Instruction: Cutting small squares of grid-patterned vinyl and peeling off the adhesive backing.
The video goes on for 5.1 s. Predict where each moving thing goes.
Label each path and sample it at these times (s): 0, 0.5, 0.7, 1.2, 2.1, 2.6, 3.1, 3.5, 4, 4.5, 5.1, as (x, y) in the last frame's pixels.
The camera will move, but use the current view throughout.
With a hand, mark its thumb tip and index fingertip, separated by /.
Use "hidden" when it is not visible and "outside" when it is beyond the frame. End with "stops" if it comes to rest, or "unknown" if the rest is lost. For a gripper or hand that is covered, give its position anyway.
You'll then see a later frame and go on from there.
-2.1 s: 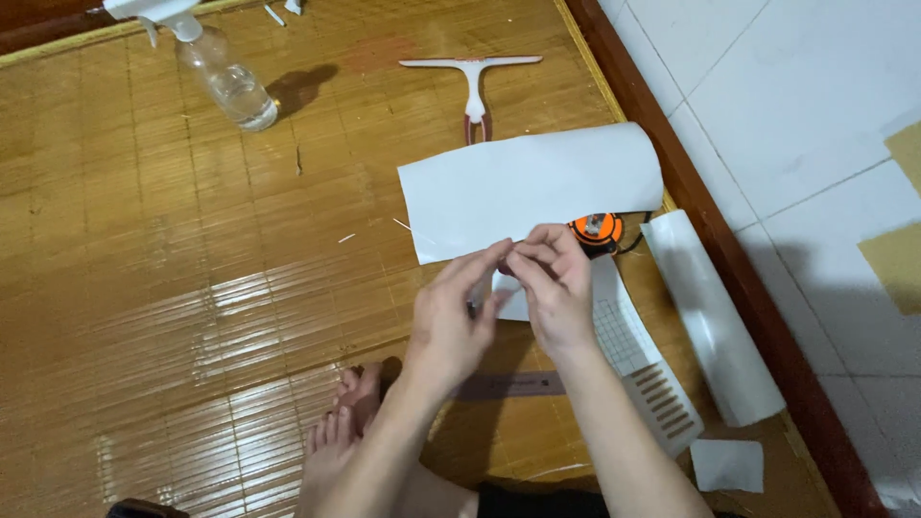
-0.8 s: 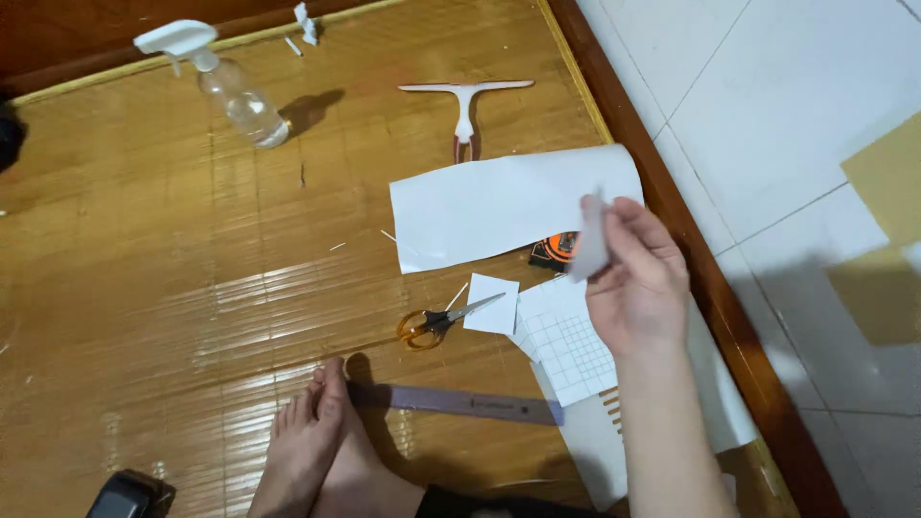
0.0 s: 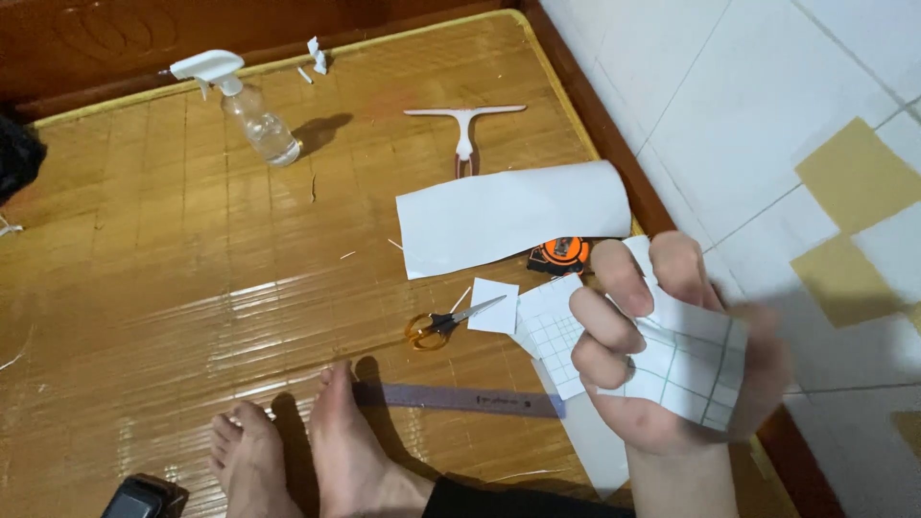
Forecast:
creased grid-backed vinyl square: (676, 353) (614, 387) (603, 388) (580, 322) (520, 253) (536, 234) (503, 295) (495, 304) (490, 324) (506, 357) (518, 377)
left hand: (241, 411)/(218, 423) (286, 421)/(279, 411) (296, 439)/(286, 415) (293, 437)/(276, 414) (287, 437)/(268, 414) (317, 478)/(299, 392) (490, 285)/(487, 278) (453, 272)/(460, 295) (476, 285)/(494, 261) (521, 325)/(508, 299) (537, 326)/(520, 303)
right hand: (715, 314)/(691, 309) (606, 303)/(609, 301) (609, 297)/(598, 301) (666, 233)/(589, 296) (529, 256)/(535, 234) (529, 248)/(538, 251) (521, 287)/(524, 280) (537, 243)/(532, 281) (493, 298)/(494, 274) (536, 317)/(531, 249) (551, 329)/(551, 257)

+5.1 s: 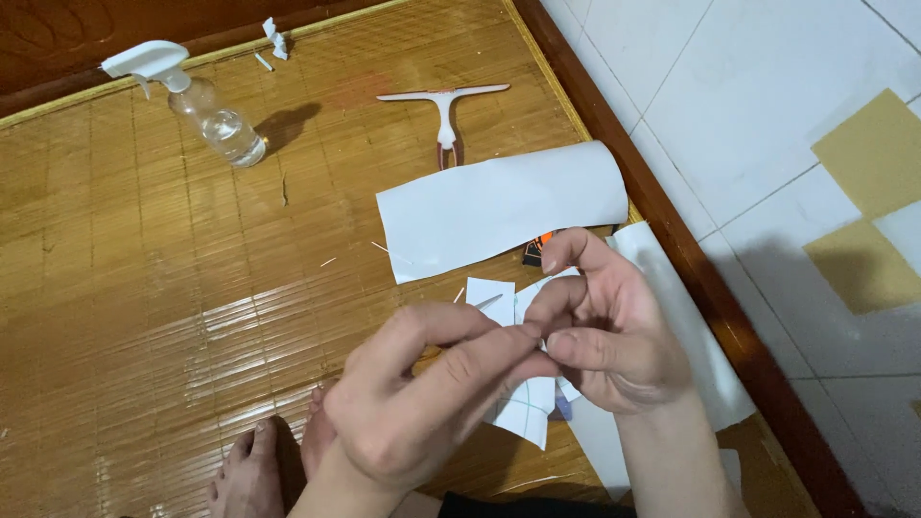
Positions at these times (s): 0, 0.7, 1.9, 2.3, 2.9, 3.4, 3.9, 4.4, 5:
creased grid-backed vinyl square: (525, 403) (523, 408) (544, 429) (539, 427) (503, 399) (516, 412) (519, 414) (543, 432) (565, 261)
left hand: (545, 348)/(525, 324) (515, 381)/(525, 355) (546, 399)/(538, 379) (278, 433)/(268, 423) (502, 361)/(496, 344) (413, 401)/(404, 384) (413, 400)/(416, 393) (273, 426)/(270, 424) (272, 419)/(260, 428)
right hand: (558, 343)/(553, 262) (551, 346)/(568, 255) (569, 370)/(607, 273) (556, 357)/(594, 274) (533, 354)/(550, 281) (536, 349)/(562, 283) (536, 346)/(561, 284) (545, 351)/(573, 282) (566, 238)/(568, 220)

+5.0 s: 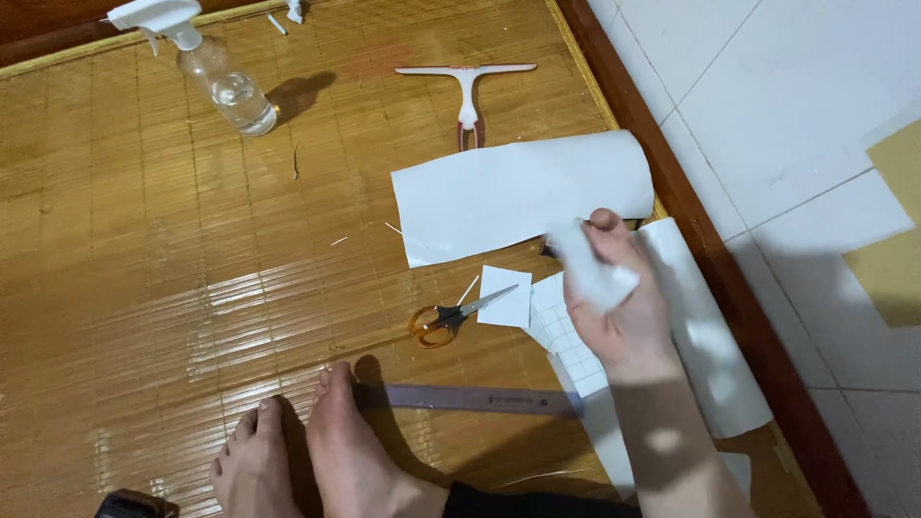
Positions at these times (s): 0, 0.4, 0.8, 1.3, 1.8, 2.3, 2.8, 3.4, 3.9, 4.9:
creased grid-backed vinyl square: (590, 268) (558, 241) (539, 230) (509, 247) (524, 284) (511, 300) (505, 322) (532, 410) (536, 432) (531, 433)
left hand: (270, 406)/(257, 413) (256, 402)/(236, 419) (239, 404)/(219, 426) (507, 276)/(467, 241) (488, 280)/(484, 302) (481, 278)/(465, 330) (499, 319)/(487, 296) (545, 381)/(538, 368) (555, 396)/(548, 387) (550, 396)/(544, 380)
right hand: (593, 243)/(596, 224) (568, 242)/(558, 228) (564, 241)/(564, 226) (531, 250)/(550, 222) (520, 285)/(512, 259) (497, 303)/(551, 318) (516, 334)/(521, 325) (563, 383)/(561, 355) (571, 392)/(574, 370) (569, 388)/(566, 361)

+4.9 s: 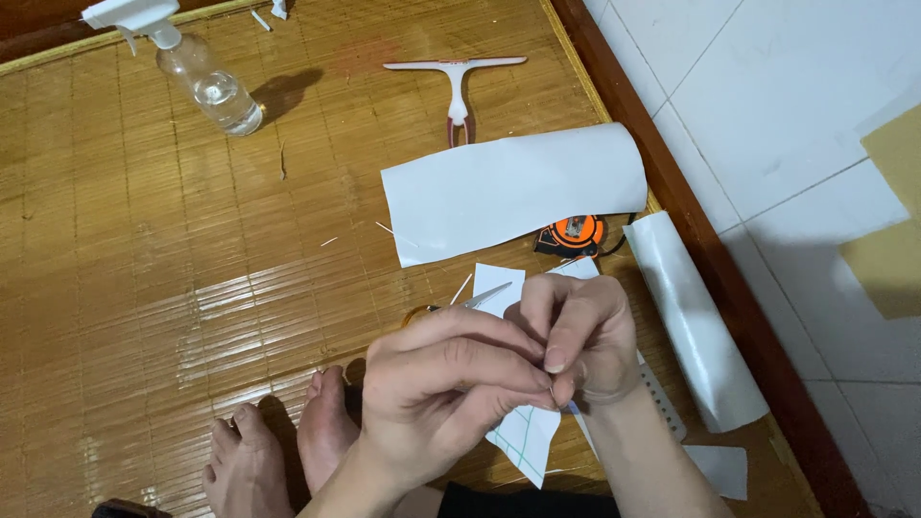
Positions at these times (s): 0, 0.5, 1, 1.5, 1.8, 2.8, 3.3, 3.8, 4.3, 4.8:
creased grid-backed vinyl square: (527, 437) (527, 450) (535, 460) (536, 463) (536, 468) (536, 476) (542, 485) (559, 498) (593, 495) (592, 495)
left hand: (546, 398)/(539, 382) (541, 404)/(536, 403) (544, 412)/(543, 409) (549, 419)/(543, 408) (553, 420)/(551, 411) (557, 437)/(552, 419) (568, 449)/(566, 439) (573, 458)/(579, 471) (578, 455)/(576, 480) (584, 461)/(576, 480)
right hand: (565, 390)/(562, 361) (563, 401)/(564, 382) (570, 412)/(565, 387) (570, 414)/(577, 391) (572, 417)/(583, 393) (570, 423)/(579, 405) (582, 429)/(583, 413) (590, 467)/(600, 447) (597, 470)/(610, 483) (604, 458)/(614, 491)

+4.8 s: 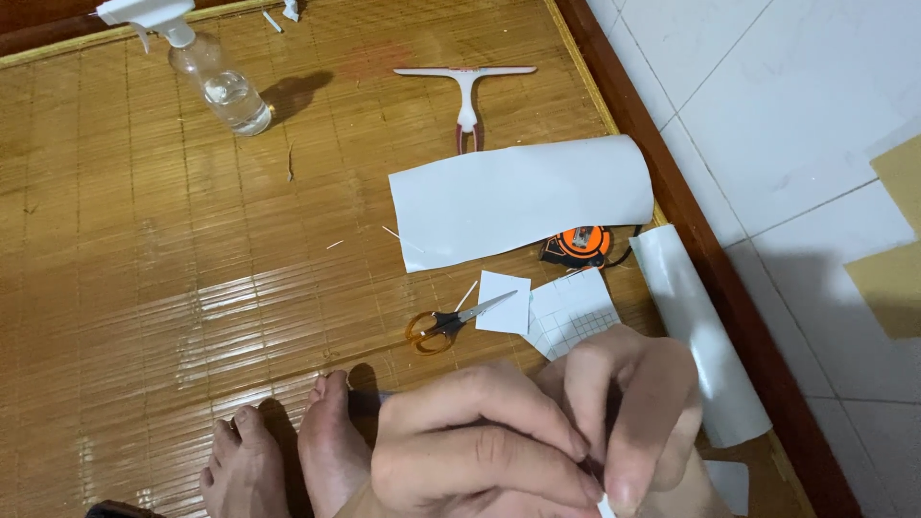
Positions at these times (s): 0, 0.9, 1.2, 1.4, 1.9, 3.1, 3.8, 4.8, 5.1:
creased grid-backed vinyl square: (604, 505) (603, 489) (525, 328) (494, 298) (495, 268) (583, 210) (446, 236) stops
flat white vinyl square: (504, 302) (504, 302) (504, 302) (504, 302) (504, 302) (504, 302) (510, 281) (499, 245) (536, 215)
orange-handled scissors: (453, 321) (453, 321) (453, 321) (453, 321) (453, 321) (453, 321) (465, 280) (399, 330) (399, 330)
left hand: (598, 470)/(588, 490) (587, 471)/(579, 472) (507, 294)/(495, 294) (476, 256)/(469, 273) (457, 238)/(470, 253) (495, 304)/(482, 263) (461, 303)/(459, 274) (486, 280)/(478, 286) (489, 289)/(478, 291)
right hand: (617, 469)/(624, 502) (611, 449)/(623, 472) (530, 279)/(511, 266) (501, 298)/(510, 234) (538, 259)/(533, 239) (568, 267)/(590, 217) (520, 304)/(542, 245) (531, 269)/(556, 228) (523, 266)/(564, 191)

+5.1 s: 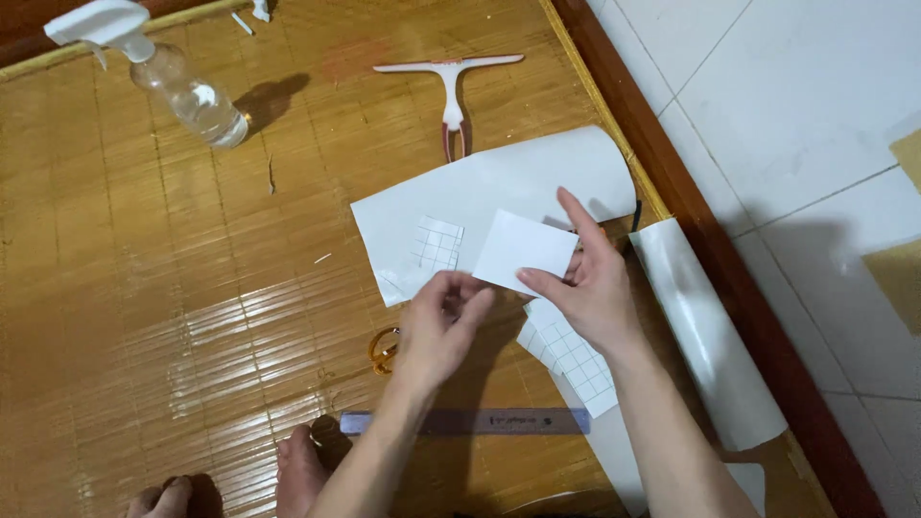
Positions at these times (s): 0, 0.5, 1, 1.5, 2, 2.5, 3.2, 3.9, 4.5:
flat white vinyl square: (525, 253) (528, 249) (567, 238) (576, 230) (575, 230) (538, 251) (527, 262) (525, 262) (521, 270)
orange-handled scissors: (391, 347) (436, 325) (452, 325) (510, 359) (502, 370) (472, 347) (482, 334) stops
larger grid-backed vinyl offcut: (577, 358) (577, 358) (577, 358) (592, 348) (653, 352) stops
left hand: (487, 297)/(475, 298) (414, 356)/(424, 331) (433, 372)/(434, 334) (479, 393)/(481, 384) (475, 396)/(480, 369) (505, 375)/(472, 343) (514, 359)/(479, 360) (509, 356)/(484, 356) (507, 349)/(482, 355)
right hand: (521, 274)/(563, 190) (538, 264)/(537, 234) (552, 255)/(568, 226) (571, 237)/(584, 215) (564, 243)/(582, 215) (528, 264)/(540, 240) (513, 275)/(520, 252) (510, 276)/(518, 254) (505, 281)/(513, 260)

